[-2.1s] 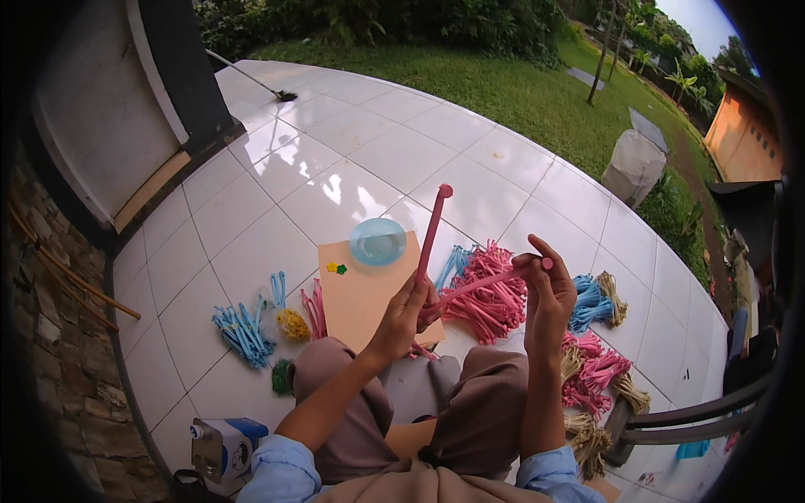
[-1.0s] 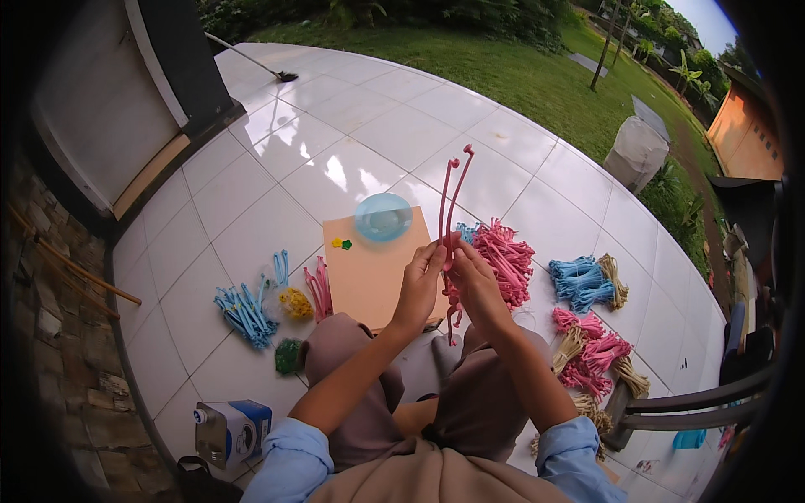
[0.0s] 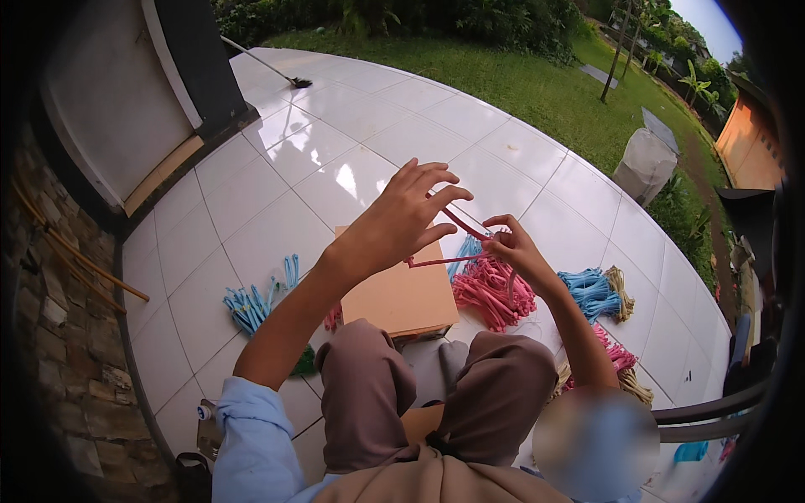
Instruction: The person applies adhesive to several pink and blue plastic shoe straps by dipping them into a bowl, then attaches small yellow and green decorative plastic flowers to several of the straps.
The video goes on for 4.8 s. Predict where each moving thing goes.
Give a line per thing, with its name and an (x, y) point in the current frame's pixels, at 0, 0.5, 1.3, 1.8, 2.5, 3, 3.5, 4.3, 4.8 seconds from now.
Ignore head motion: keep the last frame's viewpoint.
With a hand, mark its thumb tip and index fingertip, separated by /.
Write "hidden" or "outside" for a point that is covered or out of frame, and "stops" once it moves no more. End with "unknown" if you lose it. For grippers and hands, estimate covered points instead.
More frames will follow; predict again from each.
pink plastic shoe straps: (473, 241) (441, 263) (435, 278) stops
left hand: (453, 226)/(468, 196) (399, 268)/(409, 259) (395, 284)/(409, 266) stops
right hand: (483, 243)/(485, 226) (463, 265)/(453, 239) (452, 278)/(451, 250) (451, 284)/(446, 259) (452, 283)/(429, 265) (436, 264)/(424, 238) (428, 246)/(394, 238) (448, 272)/(433, 257) (447, 279)/(429, 261)

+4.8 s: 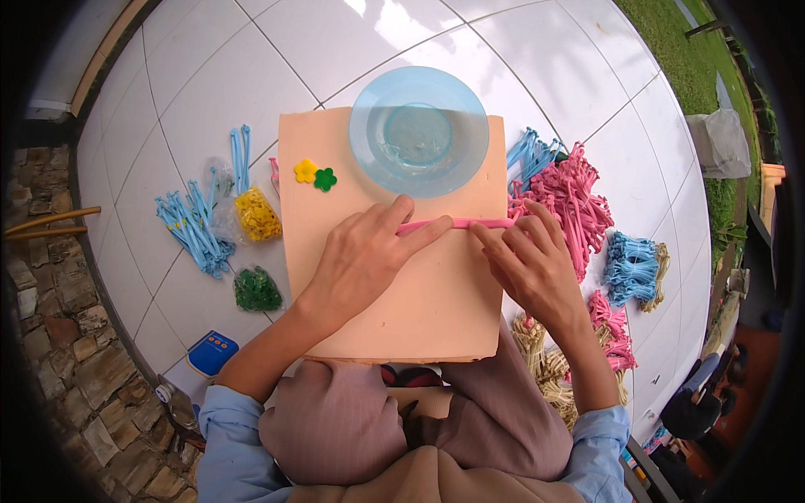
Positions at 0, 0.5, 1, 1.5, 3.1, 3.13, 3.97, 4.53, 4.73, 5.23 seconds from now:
pink plastic shoe straps: (468, 224) (468, 224) (481, 225) (495, 251) (259, 243) (261, 237) (273, 209) stops
cardboard box with peach top: (400, 258) (400, 258) (400, 258) (400, 258) (400, 258) (400, 258) (400, 258) (379, 216) (426, 207) (421, 216)
left hand: (402, 240)/(444, 218) (398, 245)/(442, 220) (403, 243)/(442, 223) (425, 257)/(445, 240) (226, 279)/(240, 246) (233, 267)/(245, 236) (194, 218)/(198, 167) (339, 207)/(312, 180) (369, 200)/(336, 167) (366, 187)/(321, 156)
right hand: (498, 254)/(480, 220) (504, 255)/(481, 226) (503, 244)/(517, 201) (565, 268)/(570, 231) (267, 226)/(290, 187) (270, 229)/(294, 189) (329, 225)/(387, 102) (464, 223)/(514, 184) (492, 213)/(538, 176) (490, 210)/(551, 171)

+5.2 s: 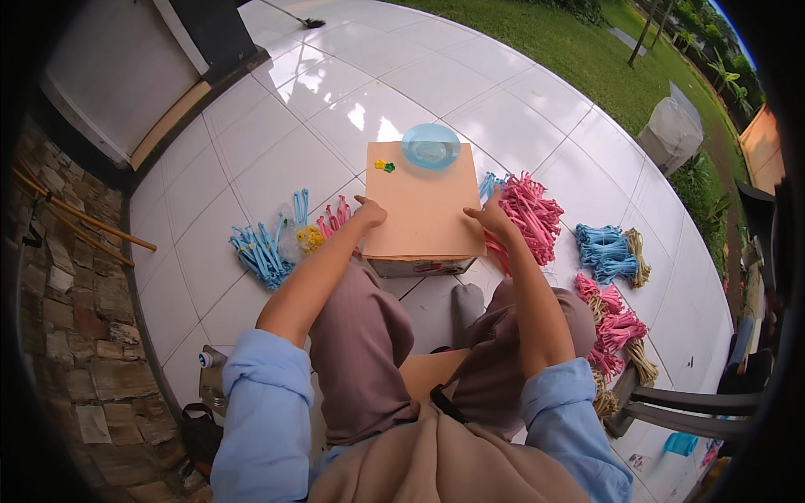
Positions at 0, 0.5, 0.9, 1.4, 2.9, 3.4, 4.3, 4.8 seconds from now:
pink plastic shoe straps: hidden hidden hidden (546, 225) (545, 166) (528, 171) (495, 213) (469, 197)
left hand: (391, 206)/(363, 194) (520, 236)/(517, 215) (500, 255)/(504, 233) (528, 238)/(534, 218) (519, 182)/(522, 183) (515, 181)/(538, 206) (480, 178)/(506, 162) (438, 207)/(451, 196)
right hand: (465, 210)/(498, 183) (519, 240)/(524, 223) (519, 248)/(524, 231) (550, 226)/(562, 201) (575, 156)/(590, 133) (576, 155)/(608, 128) (497, 201)/(497, 174) (488, 211)/(480, 176)

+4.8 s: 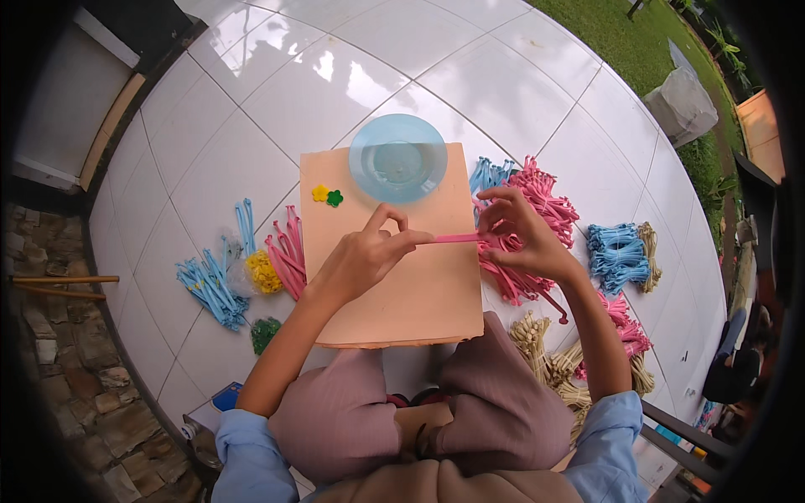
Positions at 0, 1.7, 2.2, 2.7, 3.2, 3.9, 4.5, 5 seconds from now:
pink plastic shoe straps: (460, 238) (458, 229) (458, 227) (457, 227) (454, 226) stops
right hand: (488, 257)/(478, 200) (483, 237)/(496, 209) (482, 244)/(502, 212) (479, 247)/(501, 214) (482, 238)/(495, 212) (407, 193)/(400, 179) (472, 244)/(464, 219) (474, 247)/(459, 222)

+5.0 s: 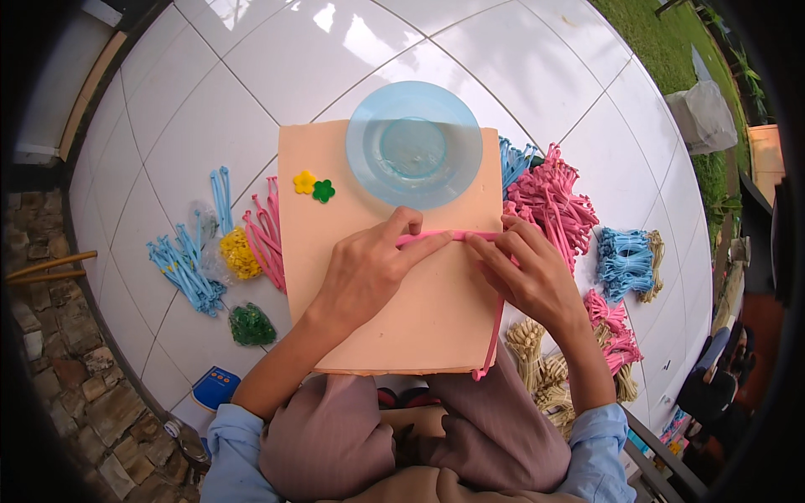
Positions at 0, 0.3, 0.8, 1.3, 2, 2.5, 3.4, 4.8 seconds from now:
pink plastic shoe straps: (468, 235) (483, 238) (570, 326) outside (581, 495) (634, 401) (482, 250) (485, 247)
left hand: (408, 251)/(446, 233) (410, 254)/(442, 237) (435, 327)/(426, 308) (596, 488)/outside outside/(576, 474) (533, 417)/(543, 372) (374, 259)/(412, 246) (415, 268)/(459, 251)
right hand: (491, 263)/(479, 236) (512, 248)/(521, 226) (623, 344)/(668, 305) unknown

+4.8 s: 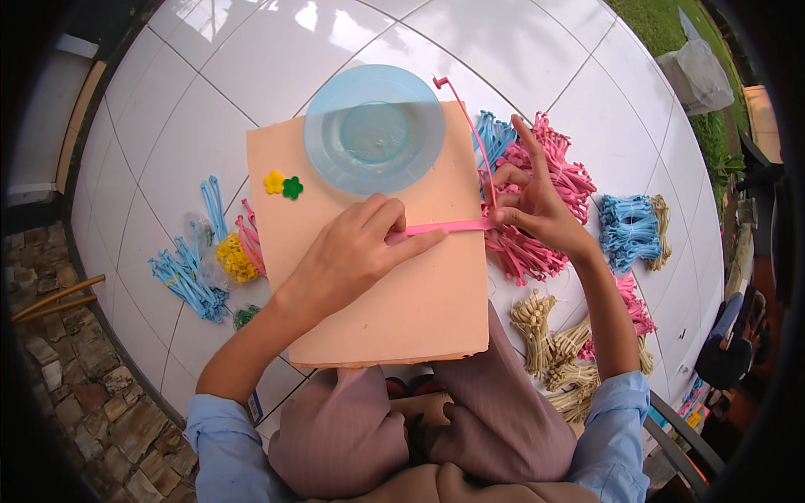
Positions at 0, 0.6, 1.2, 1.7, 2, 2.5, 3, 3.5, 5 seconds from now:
pink plastic shoe straps: (468, 225) (461, 226) (442, 226) (491, 239) (605, 360) hidden (230, 260) (222, 263) hidden
left hand: (396, 253)/(439, 232) (394, 253)/(426, 232) (395, 252)/(426, 230) (410, 262)/(438, 252) (421, 346)/(417, 356) (117, 477)/(99, 462) (214, 237)/(223, 234) (190, 259)/(188, 248) (528, 191)/(536, 182)
right hand: (493, 215)/(513, 123) (488, 216)/(493, 173) (491, 222)/(469, 224) (515, 227)/(544, 191) (626, 373)/(705, 287) unknown

